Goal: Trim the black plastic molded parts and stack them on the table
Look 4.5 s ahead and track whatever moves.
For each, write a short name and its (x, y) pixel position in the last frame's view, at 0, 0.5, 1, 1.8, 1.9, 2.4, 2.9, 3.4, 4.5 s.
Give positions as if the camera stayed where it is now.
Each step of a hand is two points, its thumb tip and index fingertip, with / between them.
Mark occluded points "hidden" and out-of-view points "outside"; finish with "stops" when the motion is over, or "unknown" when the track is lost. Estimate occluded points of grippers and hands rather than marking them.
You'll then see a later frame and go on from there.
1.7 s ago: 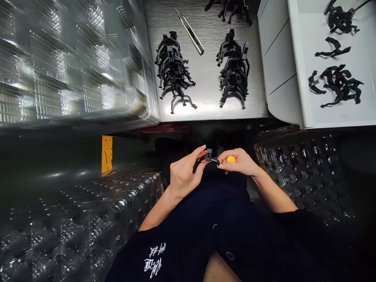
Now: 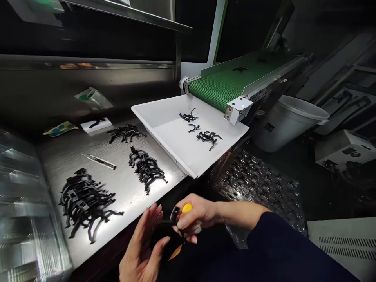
yellow-handled trimming tool: (186, 209) (175, 211) (163, 216) (158, 221) (160, 222) (160, 229) (158, 229) (154, 240) (156, 227)
black plastic forked part: (174, 219) (159, 240) (157, 246) (160, 242) (158, 243) (150, 247) (152, 249) (157, 252) (157, 250)
left hand: (160, 231)/(148, 213) (140, 255)/(136, 256) (149, 250)/(150, 251) (148, 248)/(148, 247) (147, 247)/(146, 248) (138, 245)/(137, 250) (140, 249)/(139, 252) (151, 257)/(155, 253) (147, 256)/(148, 256)
right hand: (180, 231)/(176, 226) (169, 226)/(157, 222) (161, 228)/(151, 224) (160, 229)/(148, 226) (160, 228)/(149, 224) (160, 231)/(150, 224) (159, 232)/(148, 225) (157, 237)/(144, 235) (158, 235)/(146, 234)

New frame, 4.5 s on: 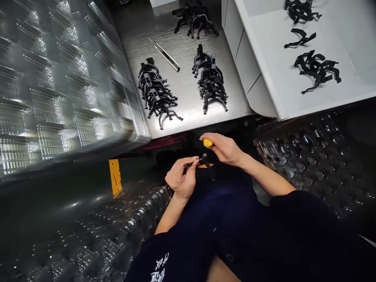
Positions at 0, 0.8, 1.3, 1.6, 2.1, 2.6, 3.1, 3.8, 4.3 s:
yellow-handled trimming tool: (208, 143) (208, 163) (215, 139) (218, 147) (221, 154) (225, 147) (226, 154) (330, 49) (357, 102)
black plastic forked part: (204, 159) (194, 159) (200, 162) (198, 158) (196, 155) (183, 140) (159, 105) hidden hidden
left hand: (196, 158)/(197, 158) (188, 152)/(185, 154) (191, 160)/(190, 161) (194, 160)/(194, 156) (197, 161)/(188, 145) (179, 143)/(175, 132) (155, 109)/(157, 102) (178, 123)/(161, 102) (201, 143)/(203, 131)
right hand: (208, 150)/(199, 143) (209, 158)/(202, 148) (213, 144)/(212, 131) (208, 155)/(209, 148) (207, 159)/(210, 160) (210, 151)/(209, 149) (211, 158)/(211, 158) (314, 48)/(327, 55) (305, 99)/(305, 100)

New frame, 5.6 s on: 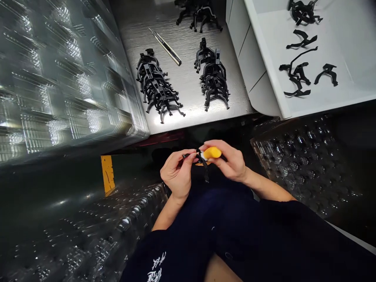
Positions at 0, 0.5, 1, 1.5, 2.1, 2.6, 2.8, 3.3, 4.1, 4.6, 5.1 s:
yellow-handled trimming tool: (211, 154) (215, 144) (212, 147) (219, 136) (214, 136) (210, 133) (208, 144) (209, 139) (208, 152) (209, 160) (213, 137)
black plastic forked part: (200, 157) (210, 157) (206, 157) (200, 155) (192, 151) (198, 156) (202, 157) (210, 157) (205, 164) (196, 158) (198, 159)
left hand: (193, 153)/(194, 151) (201, 165)/(209, 160) (199, 157)/(202, 155) (189, 148)/(189, 149) (185, 144)/(183, 146) (186, 151)/(187, 151) (192, 156)/(194, 155) (202, 169)/(209, 164) (197, 162)/(200, 161) (184, 151)/(182, 152) (185, 155)/(185, 155)
right hand: (212, 154)/(207, 140) (213, 149)/(205, 139) (211, 147)/(204, 137) (215, 141)/(211, 132) (210, 149)/(204, 139) (209, 145)/(201, 137) (209, 146)/(202, 138) (209, 149)/(200, 143) (210, 150)/(202, 142) (211, 156)/(204, 146) (210, 145)/(204, 135)

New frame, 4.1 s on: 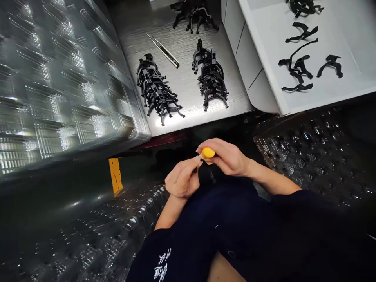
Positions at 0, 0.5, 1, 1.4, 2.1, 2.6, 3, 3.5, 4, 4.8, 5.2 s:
yellow-handled trimming tool: (207, 153) (208, 160) (212, 138) (212, 136) (205, 149) (221, 155) (220, 151) (236, 145) (250, 151) (317, 37) (367, 1)
black plastic forked part: (204, 164) (195, 159) (198, 159) (201, 161) (204, 163) (207, 158) (198, 151) (202, 122) (213, 104) stops
black plastic forked part: (288, 65) (288, 65) (288, 65) (288, 65) (288, 65) (288, 65) (288, 65) (288, 65) (288, 65) (288, 65) (349, 5)
left hand: (197, 163)/(199, 161) (183, 152)/(182, 154) (185, 156)/(185, 156) (191, 162)/(191, 161) (195, 170)/(201, 167) (207, 162)/(211, 153) (197, 158)/(189, 144) (198, 126)/(195, 117) (210, 104)/(213, 106) (214, 109)/(214, 94) (214, 127)/(218, 113)
right hand: (209, 150)/(201, 143) (210, 156)/(202, 147) (209, 145)/(203, 136) (209, 140)/(204, 132) (206, 151)/(198, 144) (207, 161)/(212, 162) (207, 157)/(211, 158) (221, 148)/(220, 144) (232, 155)/(233, 152) (316, 48)/(306, 38) (353, 13)/(338, 14)

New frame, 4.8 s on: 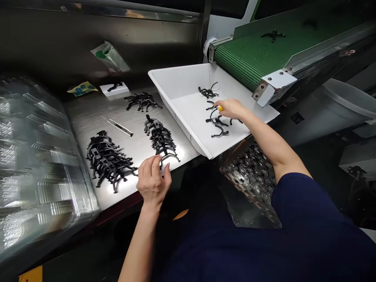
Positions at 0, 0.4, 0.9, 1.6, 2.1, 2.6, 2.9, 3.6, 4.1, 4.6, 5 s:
yellow-handled trimming tool: (220, 108) (224, 101) (208, 130) (171, 197) (165, 201) (162, 199) (165, 195) (164, 206) (164, 207) (167, 202) (165, 205)
black plastic forked part: (212, 110) (212, 108) (193, 145) (152, 224) (157, 221) (165, 215) (166, 218) (165, 220) (159, 220) (157, 218) (161, 220)
left hand: (167, 164)/(163, 155) (165, 184)/(160, 175) (167, 215)/(173, 204) (149, 223)/(151, 220) (151, 224)/(148, 225) (155, 232)/(163, 226) (159, 237)/(165, 228) (159, 230)/(162, 225) (150, 221)/(147, 223) (146, 216)/(144, 219) (151, 222)/(150, 223)
right hand: (222, 113)/(216, 108) (221, 106)/(217, 105) (160, 213)/(174, 211) (155, 218)/(146, 204) (163, 214)/(157, 199) (165, 207)/(153, 202) (166, 205)/(156, 199) (166, 207)/(156, 200) stops

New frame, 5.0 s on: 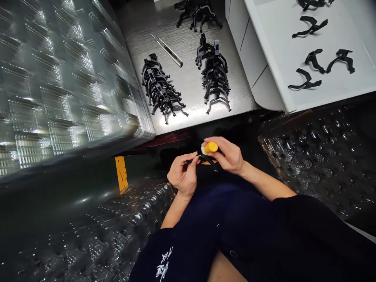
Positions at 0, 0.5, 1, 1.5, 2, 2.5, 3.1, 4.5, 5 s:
yellow-handled trimming tool: (210, 147) (214, 138) (208, 145) (210, 146) (217, 137) (210, 143) (220, 156) (235, 148) outside
black plastic forked part: (203, 158) (205, 161) (209, 160) (207, 160) (200, 158) (195, 157) (199, 158) (154, 83) hidden
left hand: (195, 157)/(193, 157) (199, 164)/(200, 165) (199, 167)/(206, 165) (199, 161)/(199, 160) (191, 154)/(187, 156) (188, 153)/(184, 154) (200, 161)/(205, 159) (153, 91)/(155, 84) (160, 97)/(153, 81)
right hand: (211, 150)/(205, 140) (212, 143)/(208, 132) (209, 151)/(201, 142) (211, 149)/(204, 140) (212, 149)/(207, 138) (210, 149)/(206, 140) (205, 164)/(211, 160) (220, 149)/(220, 149) (354, 66)/(349, 67)

